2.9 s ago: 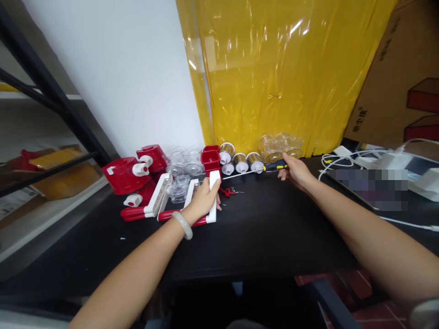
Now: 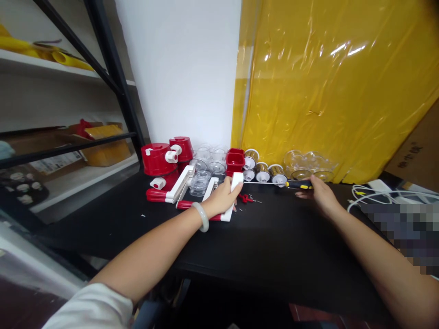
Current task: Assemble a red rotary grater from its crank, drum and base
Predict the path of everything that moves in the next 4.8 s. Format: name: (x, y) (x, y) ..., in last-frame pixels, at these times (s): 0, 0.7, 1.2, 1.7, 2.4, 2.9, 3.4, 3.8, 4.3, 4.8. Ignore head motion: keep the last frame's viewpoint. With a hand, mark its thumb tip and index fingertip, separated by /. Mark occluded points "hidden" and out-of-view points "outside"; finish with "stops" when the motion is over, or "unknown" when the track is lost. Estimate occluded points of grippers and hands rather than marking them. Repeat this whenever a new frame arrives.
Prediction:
right hand: (307, 176)/(305, 180) (308, 178)/(305, 176) (306, 176)/(311, 190) (306, 177)/(304, 181) (300, 178)/(302, 178) unknown

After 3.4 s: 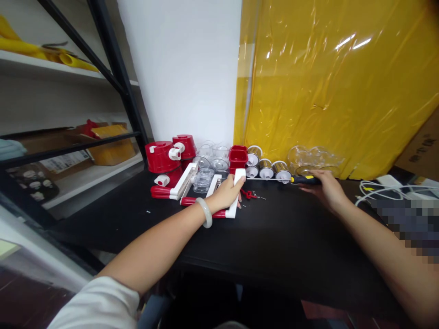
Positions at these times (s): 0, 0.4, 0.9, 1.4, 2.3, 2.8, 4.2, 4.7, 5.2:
left hand: (246, 176)/(240, 184) (246, 176)/(239, 184) (247, 179)/(241, 185) (246, 176)/(241, 179) (245, 177)/(240, 178) (246, 178)/(241, 177) (249, 180)/(244, 179) (248, 178)/(242, 184) (250, 181)/(243, 175)

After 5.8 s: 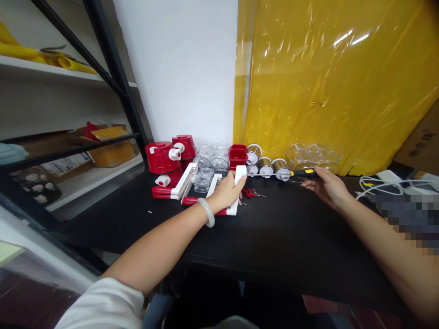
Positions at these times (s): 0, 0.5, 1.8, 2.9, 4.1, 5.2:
right hand: (313, 170)/(309, 169) (314, 162)/(311, 173) (316, 162)/(315, 176) unknown

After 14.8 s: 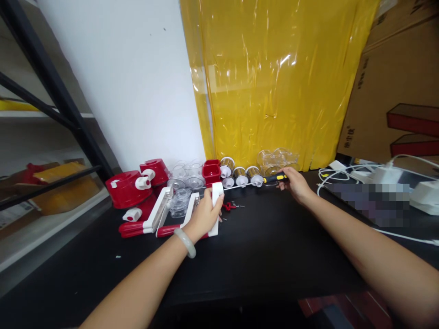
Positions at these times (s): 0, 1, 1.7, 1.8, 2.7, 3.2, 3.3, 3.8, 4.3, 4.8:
right hand: (281, 169)/(279, 173) (283, 165)/(278, 176) (281, 168)/(277, 175) (284, 167)/(278, 175) (282, 171)/(278, 173) (284, 171)/(277, 176) (282, 173)/(277, 174) (283, 167)/(276, 178) (282, 178)/(278, 172) (280, 168)/(275, 175)

